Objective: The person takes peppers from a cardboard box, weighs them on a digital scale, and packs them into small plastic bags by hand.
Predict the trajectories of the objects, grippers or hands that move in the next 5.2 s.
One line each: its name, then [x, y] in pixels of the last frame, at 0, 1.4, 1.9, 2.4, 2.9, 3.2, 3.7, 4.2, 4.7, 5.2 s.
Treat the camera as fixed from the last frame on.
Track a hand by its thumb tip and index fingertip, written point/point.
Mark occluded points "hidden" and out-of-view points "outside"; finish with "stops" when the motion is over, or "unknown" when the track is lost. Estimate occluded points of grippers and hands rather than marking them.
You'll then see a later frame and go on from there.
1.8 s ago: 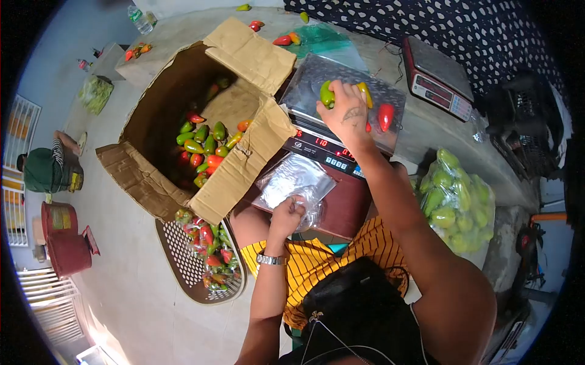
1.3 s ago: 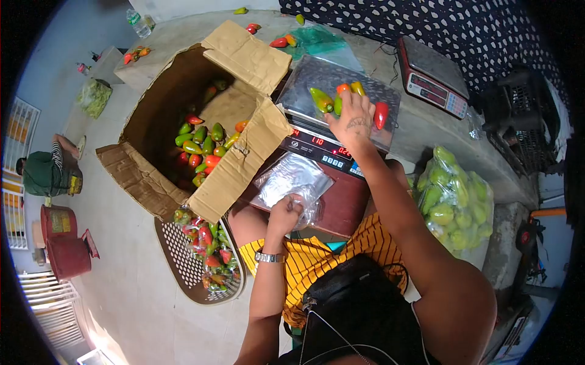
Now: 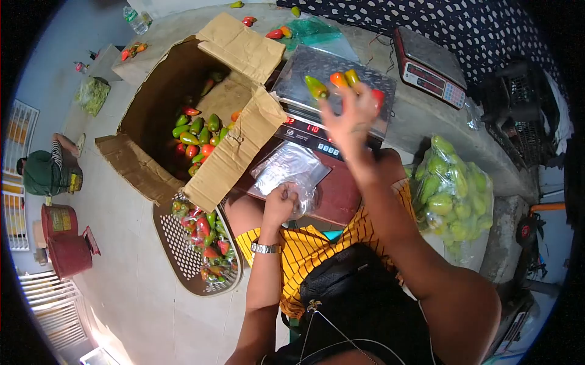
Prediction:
green, yellow and orange peppers: [335, 83] [335, 83] [316, 104] [357, 193] [350, 193] [358, 195] [345, 196] [342, 187] [331, 159] [340, 161]
red peppers: [378, 99] [331, 168] [324, 181] [313, 172] [319, 174] [319, 173] [317, 172] [316, 167] [327, 159] [355, 164]
small clear plastic bag: [300, 197] [333, 163] [330, 176] [326, 164] [329, 176] [329, 174] [326, 173] [331, 168] [335, 158] [340, 153]
left hand: [296, 193]/[295, 189] [329, 175]/[320, 145] [319, 180]/[315, 153] [339, 192]/[339, 166] [333, 198]/[342, 167] [337, 204]/[340, 167] [337, 202]/[335, 178] [332, 195]/[332, 164] [317, 159]/[313, 143] [299, 147]/[300, 135]
right hand: [319, 105]/[337, 90] [348, 117]/[354, 113] [314, 116]/[316, 96] [347, 188]/[341, 195] [338, 184]/[342, 188] [352, 206]/[364, 193] [344, 182]/[331, 187] [351, 176]/[346, 170] [358, 168]/[362, 164] [377, 143]/[361, 137]

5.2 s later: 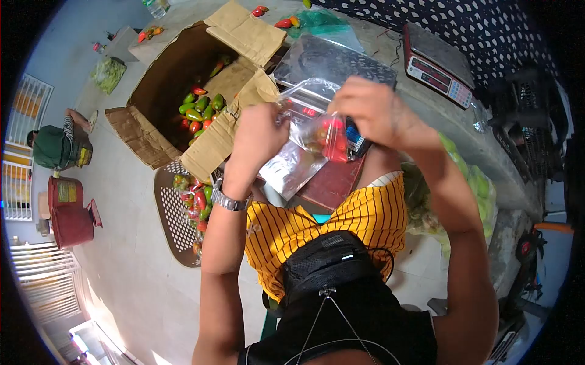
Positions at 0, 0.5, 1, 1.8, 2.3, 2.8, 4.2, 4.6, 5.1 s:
green, yellow and orange peppers: [322, 135] [318, 146] [314, 156] hidden hidden [331, 188] [302, 162] [289, 186] [314, 169]
red peppers: [336, 140] [299, 149] [321, 164] [314, 199] [313, 209] [317, 210] [306, 139] [316, 179] [307, 180]
small clear plastic bag: [320, 126] [303, 128] [312, 150] [310, 166] [323, 170] [324, 193] [301, 155] [301, 181] [306, 175]
left hand: [283, 120]/[286, 110] [280, 108]/[279, 106] [306, 126]/[303, 119] [327, 191]/[321, 161] [330, 193]/[325, 171] [332, 183]/[328, 186] [286, 157]/[288, 155] [283, 161]/[287, 160] [290, 154]/[292, 156]
right hand: [355, 116]/[337, 109] [335, 116]/[341, 109] [307, 131]/[300, 101] [302, 159]/[296, 151] [307, 170]/[304, 164] [351, 115]/[345, 147] [306, 194]/[310, 213] [329, 152]/[324, 163] [329, 155]/[325, 165]

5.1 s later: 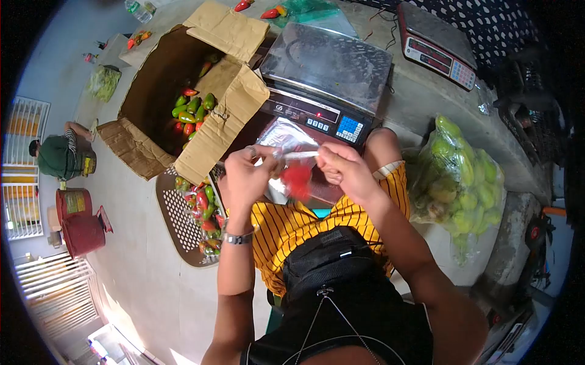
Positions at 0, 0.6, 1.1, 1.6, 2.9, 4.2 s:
green, yellow and orange peppers: [301, 170] [332, 145] [342, 204] [301, 192] [345, 198] [305, 174]
red peppers: [297, 180] [316, 103] [305, 202] [346, 195] [324, 216] [323, 177]
small clear plastic bag: [296, 175] [324, 130] [316, 200] [317, 194] [330, 209] [312, 173]
left hand: [278, 154]/[281, 156] [291, 150]/[294, 145] [302, 164]/[306, 163] [300, 156]/[308, 158] [320, 169]/[326, 165] [306, 161]/[308, 154]
right hand: [318, 152]/[315, 164] [295, 183]/[291, 196] [312, 173]/[301, 180] [320, 168]/[310, 174] [339, 179]/[339, 168] [316, 160]/[317, 167]

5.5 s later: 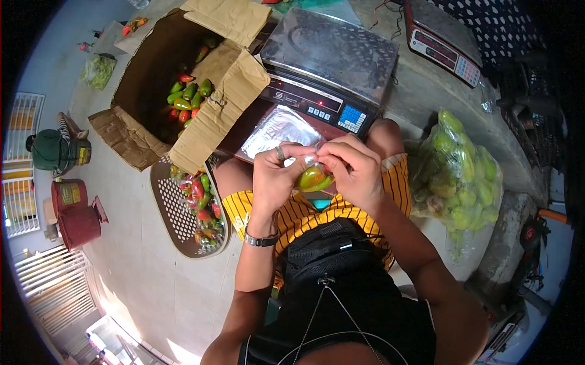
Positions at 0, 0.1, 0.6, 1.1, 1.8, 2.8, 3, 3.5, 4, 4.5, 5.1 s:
green, yellow and orange peppers: [314, 178] [314, 179] [313, 185] [331, 164] [333, 183] [324, 183] [325, 182] [327, 164] [328, 147] [322, 147] [320, 147]
red peppers: hidden hidden hidden hidden [320, 153] [317, 144] [317, 145] [303, 147] stops
small clear plastic bag: [314, 175] [314, 176] [313, 181] [326, 164] [327, 176] [321, 168] [320, 166] [312, 155] [321, 152] [316, 150] [312, 150]
right hand: [324, 158]/[323, 150] [322, 161]/[321, 153] [325, 160]/[318, 154] [323, 162]/[323, 148] [330, 167]/[326, 157] [327, 163]/[331, 160] [325, 162]/[325, 164] [321, 174]/[321, 156] [323, 166]/[320, 154] [323, 164]/[325, 155] [319, 167]/[321, 157]

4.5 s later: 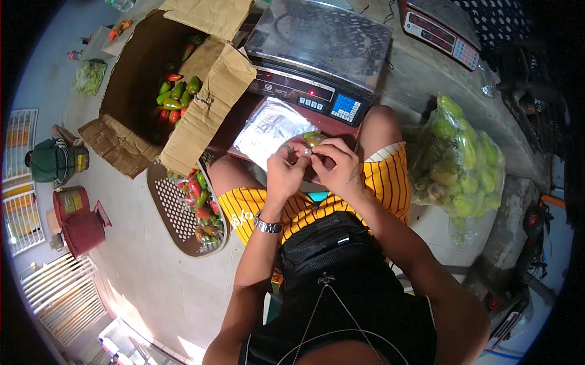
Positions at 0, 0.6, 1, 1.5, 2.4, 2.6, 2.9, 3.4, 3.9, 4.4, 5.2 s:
right hand: [316, 157]/[318, 148] [312, 160]/[314, 151] [313, 159]/[311, 151] [314, 156]/[314, 152] [313, 151]/[317, 145] [312, 148]/[312, 138] [311, 147]/[316, 138] [310, 150]/[310, 144] [311, 154]/[314, 147] [317, 145]/[318, 136] [310, 147]/[319, 146]

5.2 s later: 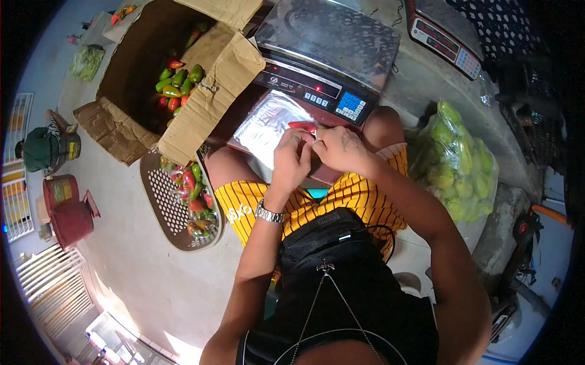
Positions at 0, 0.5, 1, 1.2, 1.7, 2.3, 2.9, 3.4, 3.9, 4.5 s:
red peppers: [303, 127] [305, 128] [176, 185] [182, 186] hidden hidden hidden hidden hidden hidden
small clear plastic bag: [307, 131] [312, 146] [174, 185] [180, 188] hidden hidden hidden hidden hidden hidden
small clear plastic bag: hidden hidden [271, 131] [271, 131] [275, 130] [278, 128] [275, 128] [287, 138] [279, 138] [298, 145]
left hand: [309, 144]/[309, 138] [311, 151]/[312, 141] [157, 191]/[165, 189] [168, 193]/[168, 195] [208, 103]/[193, 85] [183, 96]/[178, 86] [252, 130]/[231, 119] [285, 151]/[268, 134] [272, 162]/[255, 147] [291, 143]/[285, 137]
right hand: [315, 142]/[324, 142] [309, 142]/[314, 155] [289, 133]/[294, 136] [287, 143]/[290, 136] [278, 152]/[280, 136] [292, 152]/[291, 136] [309, 155]/[310, 151] [319, 161]/[323, 149] [281, 121]/[281, 105] [319, 141]/[327, 131]

